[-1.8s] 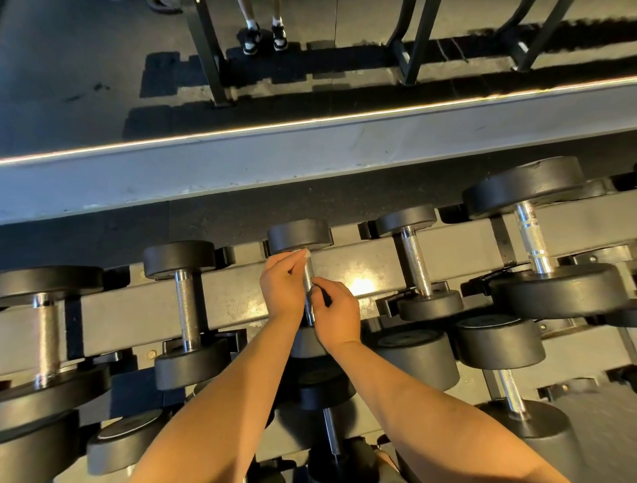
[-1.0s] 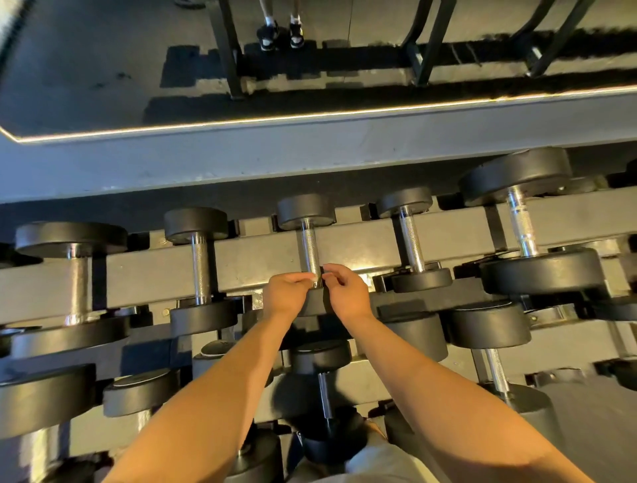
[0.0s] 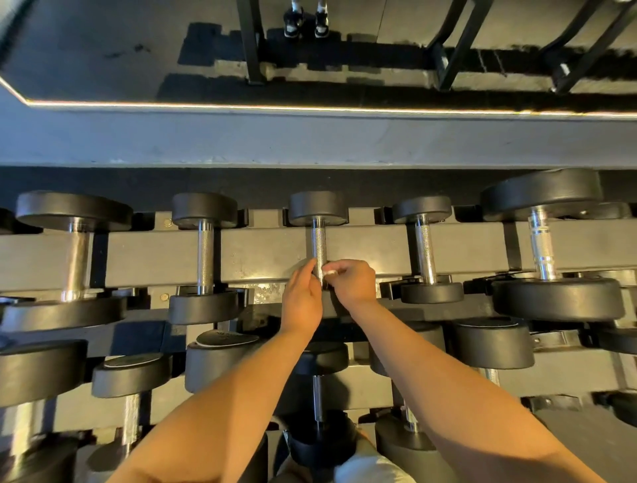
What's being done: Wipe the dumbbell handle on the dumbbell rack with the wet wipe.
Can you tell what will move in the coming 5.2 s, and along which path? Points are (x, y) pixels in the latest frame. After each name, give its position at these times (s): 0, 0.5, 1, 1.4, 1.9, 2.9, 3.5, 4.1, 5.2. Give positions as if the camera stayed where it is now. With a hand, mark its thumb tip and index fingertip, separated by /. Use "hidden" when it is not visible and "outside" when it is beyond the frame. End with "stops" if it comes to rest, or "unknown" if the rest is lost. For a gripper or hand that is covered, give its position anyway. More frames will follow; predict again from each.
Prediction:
small white wet wipe: (327, 272) (327, 278) (338, 335) (327, 410) (320, 433) (318, 390) (323, 390) (324, 391) (326, 397)
left hand: (312, 276)/(313, 256) (312, 274)/(316, 257) (332, 339)/(337, 323) (320, 399)/(323, 397) (307, 430)/(315, 419) (316, 391)/(317, 381) (319, 389)/(321, 379) (320, 391)/(321, 381) (316, 403)/(319, 387)
right hand: (330, 274)/(325, 268) (329, 279)/(325, 274) (341, 337)/(335, 328) (341, 403)/(336, 394) (332, 434)/(328, 427) (328, 408)/(324, 395) (328, 407)/(324, 394) (332, 407)/(328, 394) (336, 397)/(332, 391)

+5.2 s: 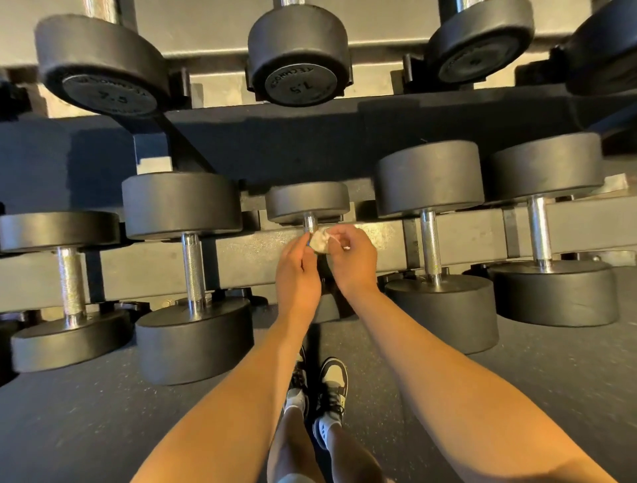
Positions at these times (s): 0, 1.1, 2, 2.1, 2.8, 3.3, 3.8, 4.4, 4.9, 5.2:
small white wet wipe: (320, 241) (314, 250) (311, 253) (312, 258) (320, 275) (320, 278) (321, 229) (315, 270) (306, 233) (311, 261)
left hand: (306, 247)/(310, 233) (302, 250)/(302, 237) (300, 252)/(306, 245) (303, 261)/(309, 253) (302, 275)/(311, 269) (296, 279)/(307, 272) (305, 261)/(308, 250) (308, 271)/(304, 256) (305, 234)/(313, 223) (309, 263)/(311, 251)
right hand: (333, 241)/(327, 233) (324, 253)/(315, 240) (319, 256)/(310, 250) (320, 257)/(312, 252) (326, 280)/(319, 275) (322, 280)/(318, 277) (321, 233)/(315, 220) (319, 270)/(310, 261) (328, 255)/(319, 244) (327, 259)/(317, 251)

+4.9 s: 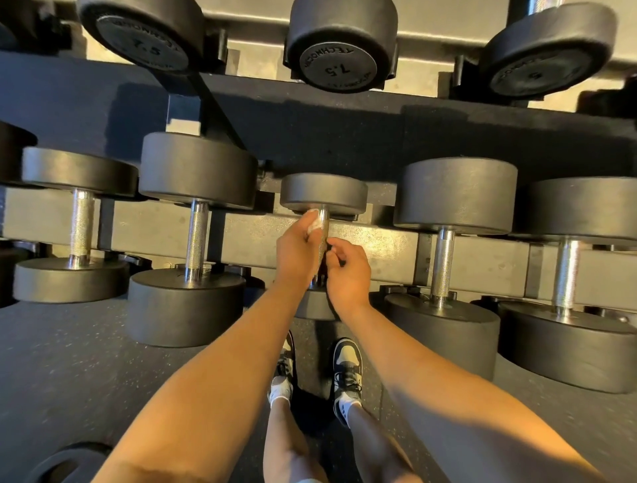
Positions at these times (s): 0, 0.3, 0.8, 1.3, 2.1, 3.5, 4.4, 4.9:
small white wet wipe: (316, 225) (314, 255) (316, 271) (328, 261) (319, 262) (346, 252) outside outside
left hand: (314, 226)/(325, 217) (312, 256)/(317, 245) (313, 269)/(316, 265) (321, 271)/(331, 263) (303, 268)/(311, 255) (334, 249)/(342, 237) outside outside
right hand: (333, 252)/(327, 239) (331, 256)/(323, 246) (341, 270)/(334, 258) (334, 268)/(333, 255) (321, 262)/(316, 255) (357, 258)/(351, 242) outside outside

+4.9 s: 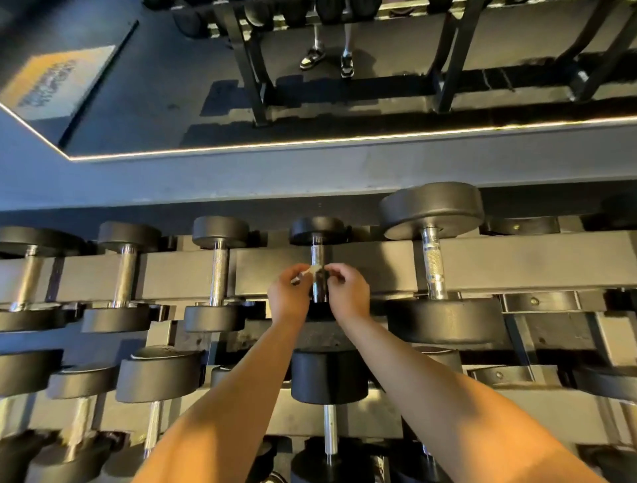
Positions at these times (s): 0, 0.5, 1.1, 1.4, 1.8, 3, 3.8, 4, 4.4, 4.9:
small white wet wipe: (313, 272) (315, 258) (324, 271) (319, 249) (317, 262) (316, 288) (308, 288) (320, 274) (325, 246) (316, 244)
left hand: (308, 272)/(312, 268) (311, 262)/(314, 260) (319, 273)/(322, 267) (315, 249)/(321, 245) (307, 262)/(313, 257) (311, 288)/(318, 283) (315, 286)/(318, 285) (319, 279)/(315, 265) (309, 268)/(313, 256) (303, 266)/(306, 254)
right hand: (332, 276)/(324, 267) (323, 268)/(322, 257) (331, 273)/(328, 262) (329, 281)/(320, 270) (329, 272)/(325, 264) (330, 274)/(326, 268) (322, 280)/(320, 279) (323, 272)/(321, 267) (325, 243)/(323, 238) (322, 250)/(318, 243)

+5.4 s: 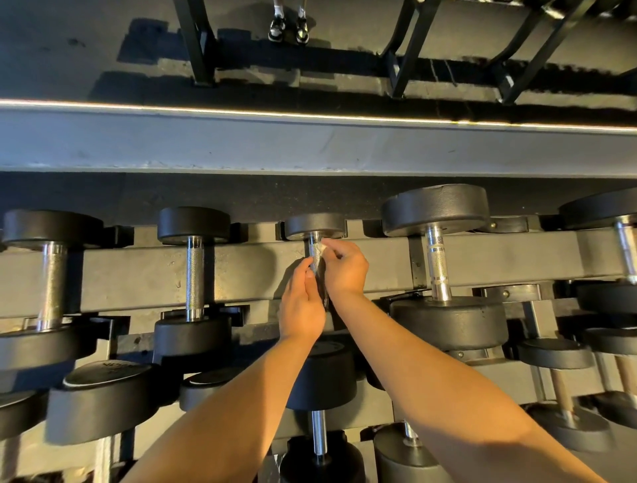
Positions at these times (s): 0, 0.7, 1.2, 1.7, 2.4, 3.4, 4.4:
small white wet wipe: (320, 251) (329, 267) (330, 278) (329, 288) (311, 277) (318, 254) (321, 263)
left hand: (307, 270)/(308, 255) (309, 272)/(311, 256) (308, 272)/(312, 258) (304, 291)/(316, 286) (306, 267)/(311, 261) (313, 265)/(320, 251) (319, 265)/(321, 261)
right hand: (329, 251)/(323, 239) (329, 267)/(325, 261) (327, 283)/(324, 277) (326, 287)/(326, 286) (322, 271)/(313, 266) (329, 272)/(324, 264) (332, 270)/(325, 264)

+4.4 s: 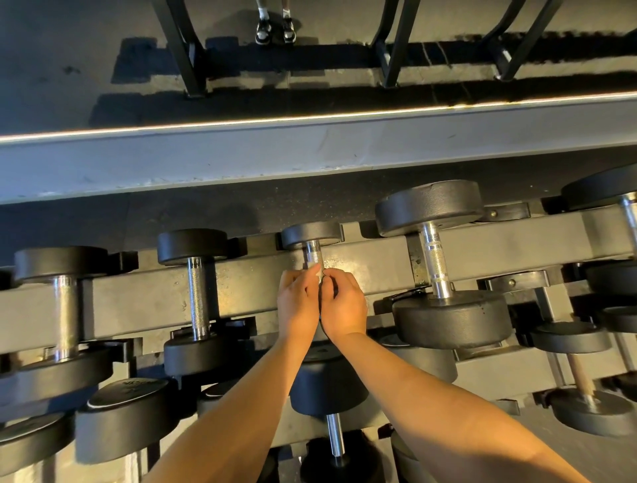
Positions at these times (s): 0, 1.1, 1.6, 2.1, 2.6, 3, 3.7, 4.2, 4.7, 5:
small white wet wipe: (318, 271) (332, 290) (323, 259) (321, 260) (308, 252) (318, 261) (328, 295) (325, 299) (334, 355) (349, 411)
left hand: (316, 274)/(319, 269) (324, 302)/(334, 284) (315, 284)/(310, 264) (311, 286)/(304, 267) (305, 285)/(303, 267) (306, 283)/(309, 269) (307, 305)/(312, 291) (310, 306)/(314, 292) (327, 366)/(333, 350) (352, 418)/(353, 406)
right hand: (330, 277)/(323, 272) (334, 296)/(328, 289) (319, 261)/(316, 253) (320, 261)/(316, 257) (314, 255)/(309, 247) (323, 261)/(316, 255) (328, 295)/(327, 293) (328, 300)/(324, 300) (340, 360)/(333, 355) (360, 406)/(345, 405)

